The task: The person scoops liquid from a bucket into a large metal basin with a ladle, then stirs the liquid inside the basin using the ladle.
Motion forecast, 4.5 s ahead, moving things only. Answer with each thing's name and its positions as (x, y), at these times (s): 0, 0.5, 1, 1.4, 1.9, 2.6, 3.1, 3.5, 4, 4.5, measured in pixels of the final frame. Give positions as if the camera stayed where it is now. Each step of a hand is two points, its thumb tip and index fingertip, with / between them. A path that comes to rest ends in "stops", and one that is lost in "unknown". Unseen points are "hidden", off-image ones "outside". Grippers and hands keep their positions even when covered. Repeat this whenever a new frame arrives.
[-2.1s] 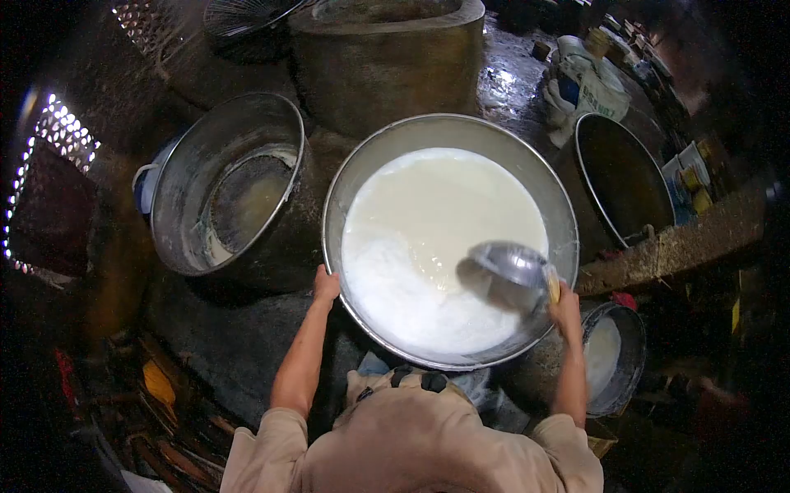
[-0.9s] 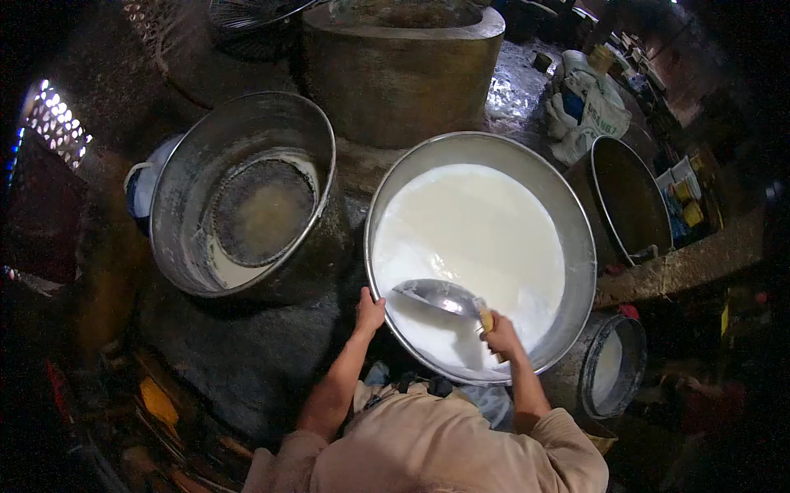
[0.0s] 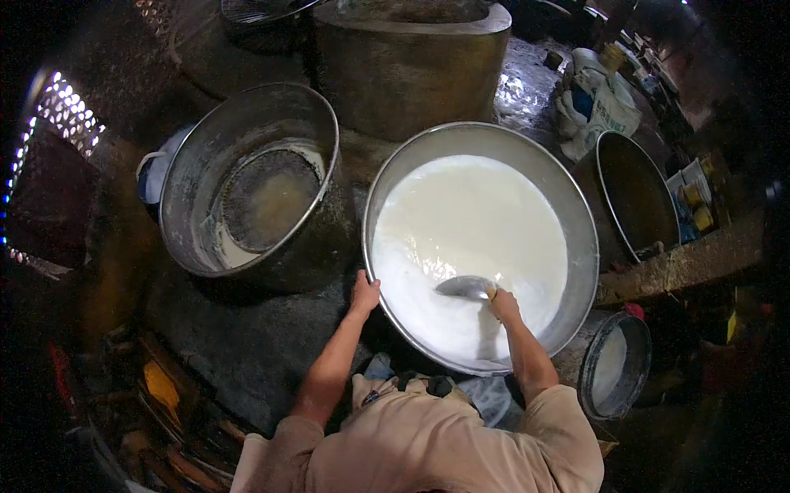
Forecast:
wide metal ladle with wooden handle: (468, 287) (528, 316) (517, 265) (469, 288) (435, 271) (458, 272) (511, 320) (549, 255) (484, 281) (437, 287)
right hand: (495, 302)/(497, 297) (566, 335)/(567, 324) (541, 292)/(543, 286) (494, 317)/(497, 310) (484, 308)/(483, 288) (489, 287)/(491, 282) (543, 338)/(546, 329) (570, 294)/(574, 283) (509, 309)/(511, 302) (474, 326)/(476, 312)

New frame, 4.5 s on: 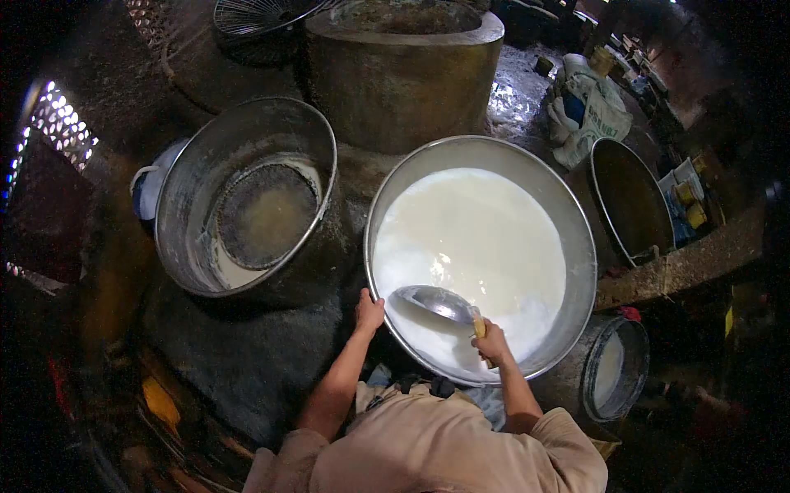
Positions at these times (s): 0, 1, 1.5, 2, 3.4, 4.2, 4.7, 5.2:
wide metal ladle with wooden handle: (439, 303) (477, 310) (536, 317) (512, 279) (545, 412) (629, 433) (645, 379) (599, 356)
left hand: (381, 300)/(369, 290) (380, 299)/(367, 290) (377, 298)/(367, 291) (376, 298)/(365, 292) (382, 296)/(370, 291) (436, 364)/(425, 359) (436, 364)/(422, 359) (476, 380)/(466, 377)
right hand: (477, 340)/(479, 326) (504, 325)/(506, 319) (574, 335)/(575, 320) (537, 305)/(539, 298) (590, 448)/(592, 423) (585, 449)/(585, 453) (628, 415)/(631, 417) (584, 385)/(586, 383)

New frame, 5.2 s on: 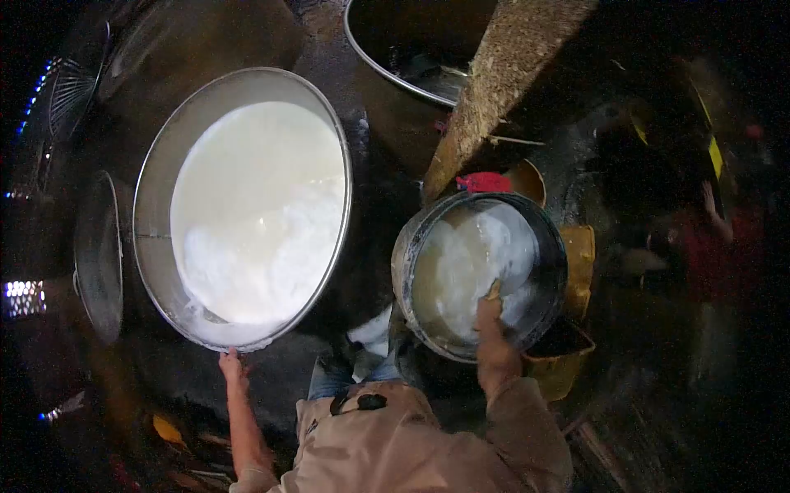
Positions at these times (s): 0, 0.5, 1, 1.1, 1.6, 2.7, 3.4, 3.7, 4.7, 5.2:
wide metal ladle with wooden handle: (491, 250) (470, 254) (491, 264) (495, 268) (346, 260) (273, 206) (510, 257) (483, 254) (490, 266) (356, 254)
left hand: (231, 346)/(231, 342) (231, 346)/(231, 344) (232, 346)/(232, 346) (234, 345)/(234, 345) (218, 352)/(218, 348) (195, 336)/(194, 336) (226, 338)/(221, 335) (226, 337)/(226, 342) (226, 338)/(227, 344) (218, 344)/(220, 342)
right hand: (477, 298)/(483, 292) (451, 297)/(451, 300) (496, 334)/(498, 335) (511, 335)/(512, 337) (386, 352)/(392, 350) (304, 247)/(306, 247) (546, 308)/(557, 301) (488, 293)/(495, 292) (508, 332)/(509, 331) (395, 346)/(397, 342)

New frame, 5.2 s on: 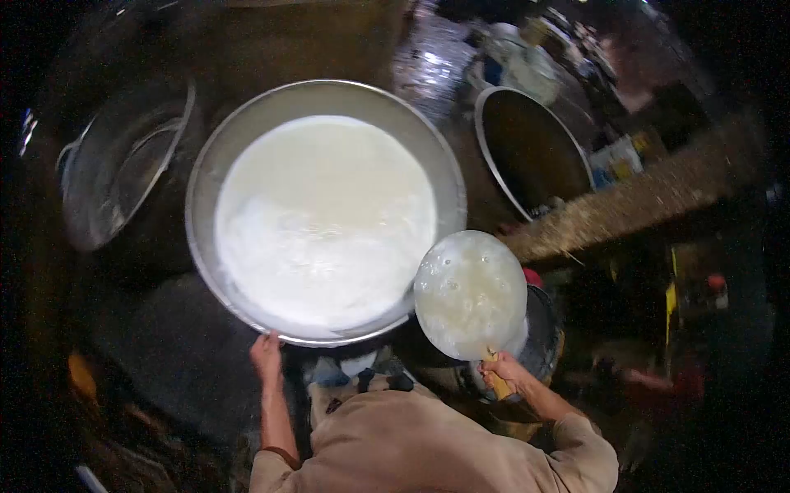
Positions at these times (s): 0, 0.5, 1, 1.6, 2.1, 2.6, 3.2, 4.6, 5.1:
wide metal ladle with wooden handle: (470, 297) (314, 233) (311, 231) (495, 221) (519, 323) (477, 327) (501, 329) (308, 227) (307, 228)
left hand: (275, 332)/(273, 331) (247, 316)/(243, 319) (244, 315)/(241, 318) (252, 323)/(248, 323) (290, 333)/(284, 334) (286, 333)/(288, 336) (284, 333)/(283, 335) (233, 304)/(227, 305) (233, 304)/(225, 303)
right hand: (481, 369)/(482, 367) (324, 298)/(326, 298) (320, 283)/(321, 284) (502, 282)/(515, 284) (528, 356)/(537, 354) (456, 355)/(456, 357) (500, 372)/(499, 374) (312, 288)/(313, 287) (319, 281)/(320, 282)

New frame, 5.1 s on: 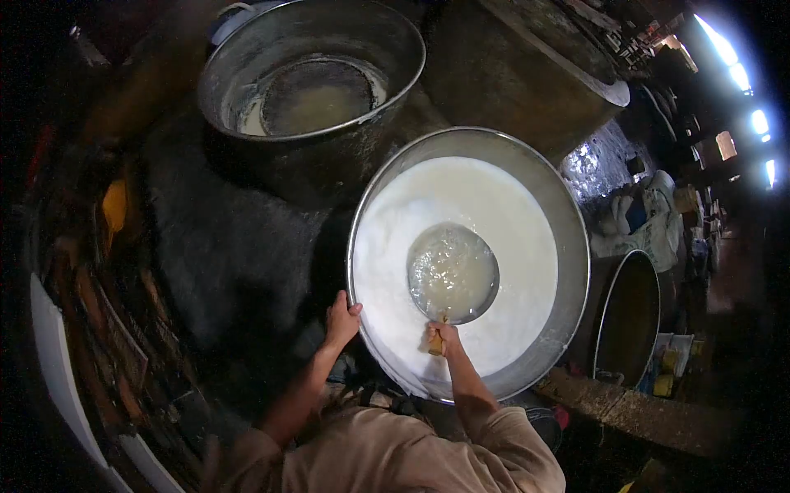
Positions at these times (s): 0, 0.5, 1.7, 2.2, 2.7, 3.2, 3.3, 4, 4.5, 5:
wide metal ladle with wooden handle: (452, 275) (504, 301) (626, 379) (461, 192) (430, 218) (440, 321) (446, 337) (511, 315) (439, 286) (422, 229)
left hand: (359, 305)/(350, 296) (358, 305)/(342, 291) (355, 247)/(332, 225) (318, 195)/(319, 201) (225, 276)/(225, 278) (306, 201)/(311, 200) (300, 219)/(303, 216) (236, 307)/(239, 311) (302, 226)/(306, 225) (369, 195)/(363, 189)
right hand: (431, 323)/(431, 325) (492, 344)/(493, 346) (570, 402)/(569, 405) (480, 245)/(497, 230) (449, 255)/(454, 250) (455, 350)/(460, 349) (462, 369)/(469, 366) (514, 353)/(520, 352) (445, 330)/(450, 328) (437, 293)/(452, 279)

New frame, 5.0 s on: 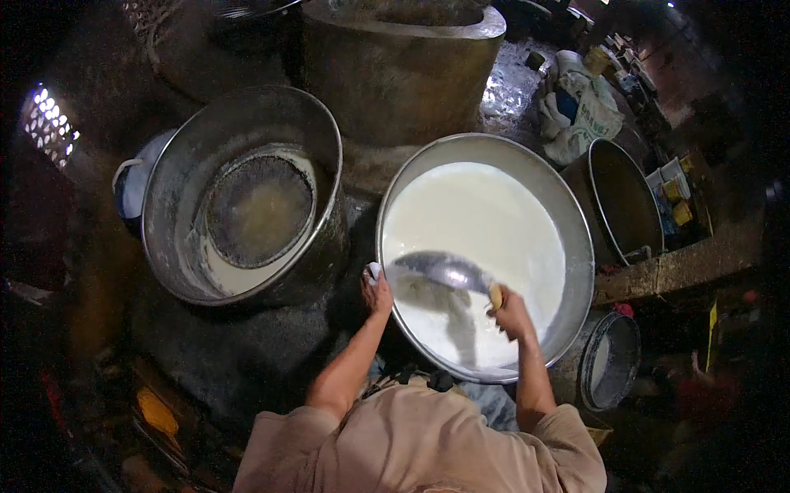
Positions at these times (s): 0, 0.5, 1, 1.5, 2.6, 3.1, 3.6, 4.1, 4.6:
wide metal ladle with wooden handle: (444, 272) (438, 251) (487, 312) (547, 306) (451, 300) (438, 221) (463, 281) (518, 326) (550, 269)
right hand: (491, 311)/(492, 292) (472, 268)/(473, 260) (512, 324)/(515, 319) (587, 325)/(588, 310) (483, 335)/(485, 323) (479, 252)/(481, 237) (491, 294)/(492, 292) (548, 343)/(550, 331) (573, 302)/(575, 292)

